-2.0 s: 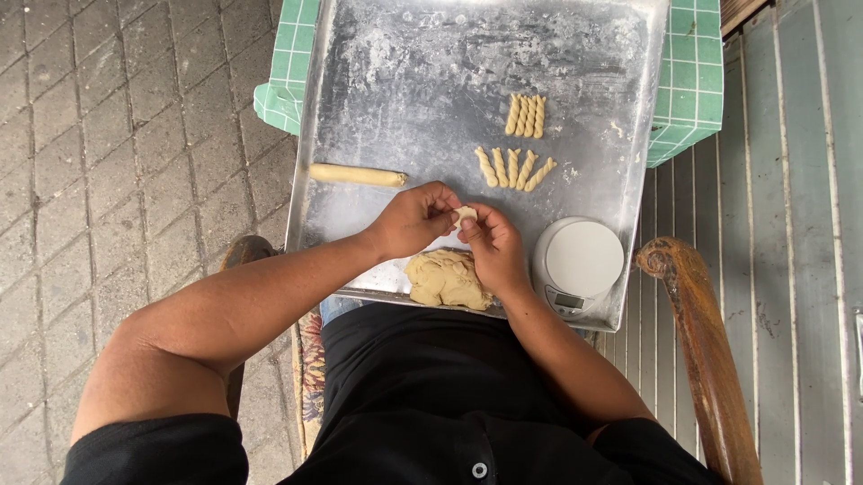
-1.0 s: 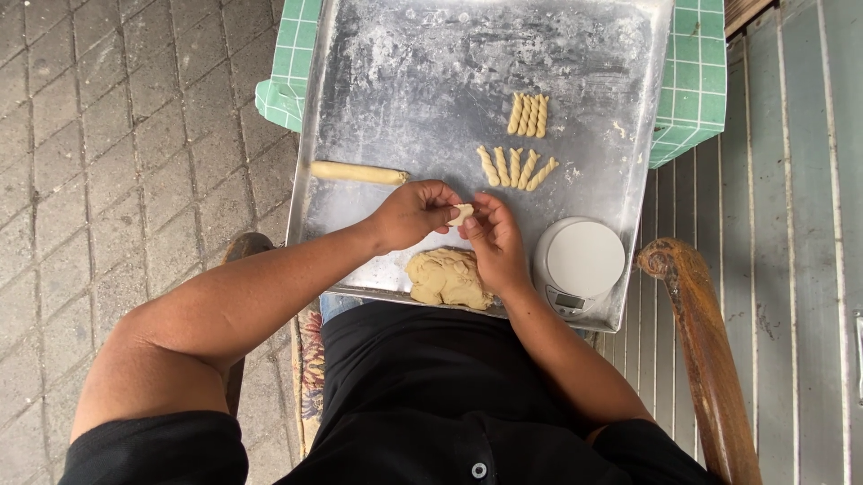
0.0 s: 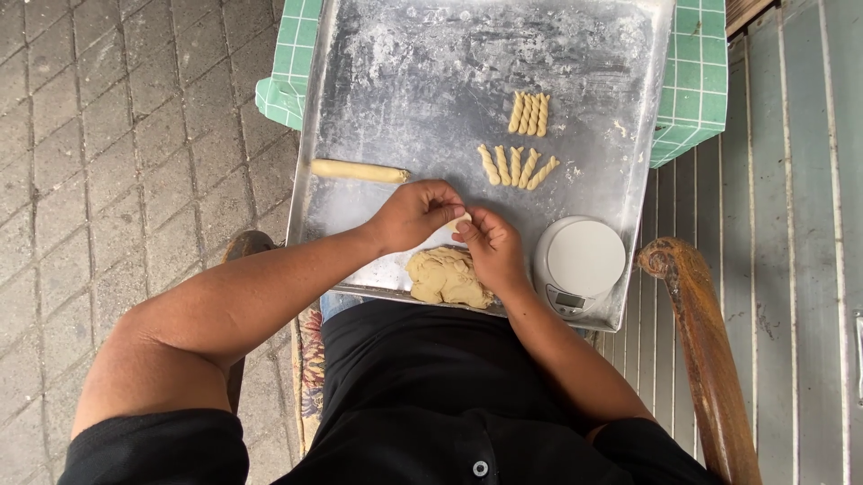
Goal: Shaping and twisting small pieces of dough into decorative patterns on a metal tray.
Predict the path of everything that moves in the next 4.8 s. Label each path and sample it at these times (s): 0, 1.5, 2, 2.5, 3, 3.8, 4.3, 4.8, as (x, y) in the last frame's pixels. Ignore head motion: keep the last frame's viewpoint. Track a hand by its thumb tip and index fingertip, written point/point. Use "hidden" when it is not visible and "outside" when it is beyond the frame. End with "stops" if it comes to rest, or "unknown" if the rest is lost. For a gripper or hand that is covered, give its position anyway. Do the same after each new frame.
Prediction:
left hand: (464, 211)/(463, 208) (463, 221)/(462, 215) (459, 207)/(461, 210) (455, 211)/(462, 205) (464, 219)/(462, 206) (467, 224)/(473, 205) (460, 227)/(464, 175) (460, 225)/(466, 193)
right hand: (461, 222)/(460, 211) (463, 223)/(477, 201) (470, 219)/(471, 212) (473, 219)/(474, 209) (468, 220)/(474, 210) (472, 218)/(481, 210) (469, 215)/(471, 208) (472, 214)/(468, 206)

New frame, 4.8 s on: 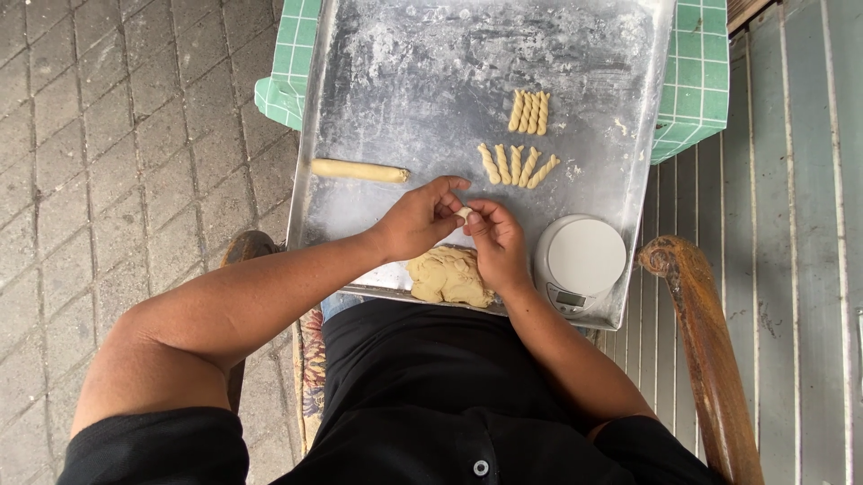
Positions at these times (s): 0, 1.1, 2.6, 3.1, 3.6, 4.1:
left hand: (460, 223)/(466, 191) (465, 229)/(465, 214) (458, 222)/(458, 211) stops

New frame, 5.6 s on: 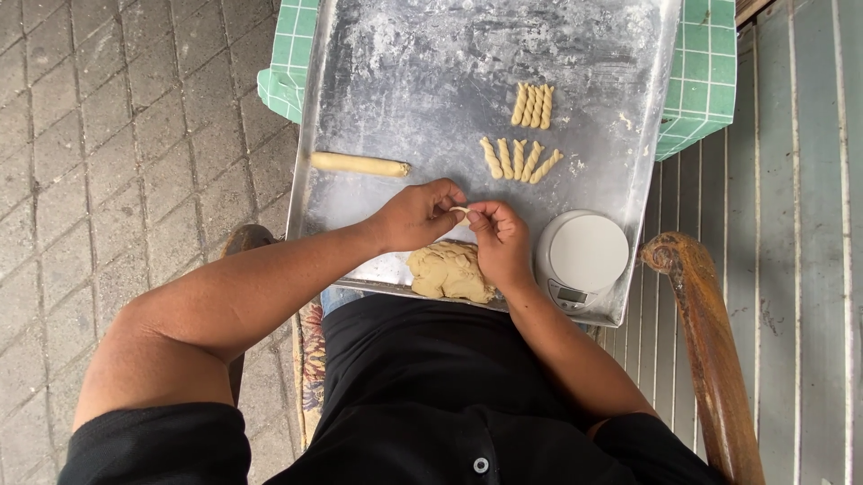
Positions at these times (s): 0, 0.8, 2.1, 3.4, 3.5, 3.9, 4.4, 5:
left hand: (460, 219)/(461, 206) (459, 203)/(458, 203) (459, 218)/(467, 190) (460, 211)/(466, 199) (460, 211)/(468, 203) (461, 211)/(469, 204) (465, 213)/(470, 194) (457, 206)/(457, 199)
right hand: (472, 210)/(472, 206) (471, 213)/(479, 187) (480, 206)/(476, 198) (474, 212)/(476, 201) (472, 212)/(477, 202) (473, 212)/(477, 205) (474, 212)/(482, 199) (478, 211)/(482, 196)

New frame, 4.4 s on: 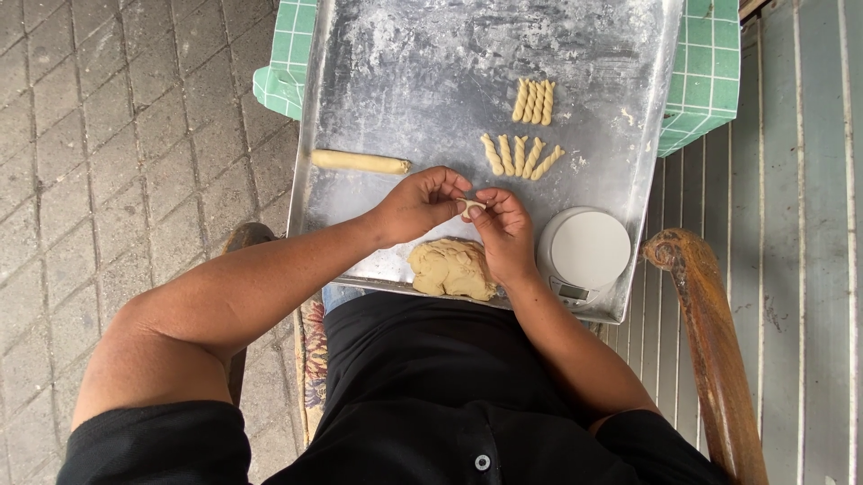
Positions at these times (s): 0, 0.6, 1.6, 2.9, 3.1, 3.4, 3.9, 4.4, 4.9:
left hand: (465, 209)/(470, 190) (457, 202)/(457, 195) (465, 203)/(459, 217) (468, 210)/(448, 222) (460, 203)/(447, 220) (463, 205)/(451, 218) (466, 206)/(455, 216) (460, 202)/(450, 211) (457, 187)/(457, 197)

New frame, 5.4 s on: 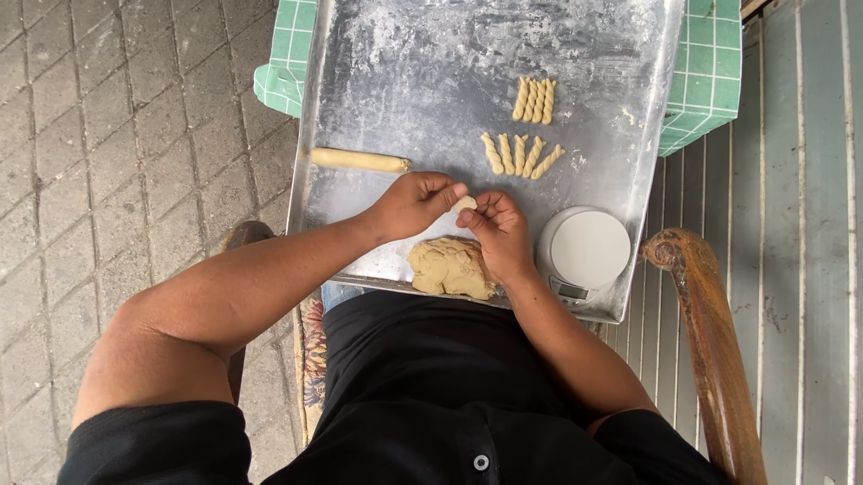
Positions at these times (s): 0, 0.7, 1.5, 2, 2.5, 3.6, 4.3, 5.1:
left hand: (459, 187)/(460, 202) (457, 212)/(467, 191) (456, 208)/(467, 190) (456, 214)/(464, 196) (455, 212)/(460, 199) (461, 213)/(460, 202) stops
right hand: (464, 212)/(477, 202) (482, 201)/(469, 196) (485, 203)/(488, 179) (472, 208)/(481, 184) (471, 208)/(489, 177) (467, 209)/(480, 191) (477, 203)/(468, 197) (467, 209)/(463, 205)

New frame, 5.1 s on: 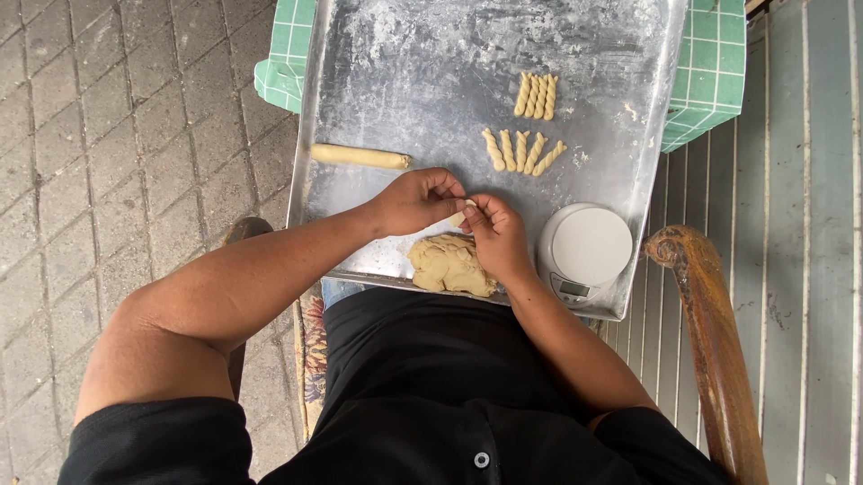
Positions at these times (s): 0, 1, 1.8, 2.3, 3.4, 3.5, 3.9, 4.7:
left hand: (464, 205)/(462, 196) (463, 199)/(463, 199) (458, 188)/(469, 187) (454, 193)/(462, 184) (461, 205)/(465, 196) stops
right hand: (468, 207)/(463, 202) (465, 213)/(476, 177) (459, 213)/(471, 182) (462, 212)/(473, 182) (472, 205)/(474, 196) (475, 208)/(474, 199) (469, 208)/(476, 196) (468, 207)/(483, 188)

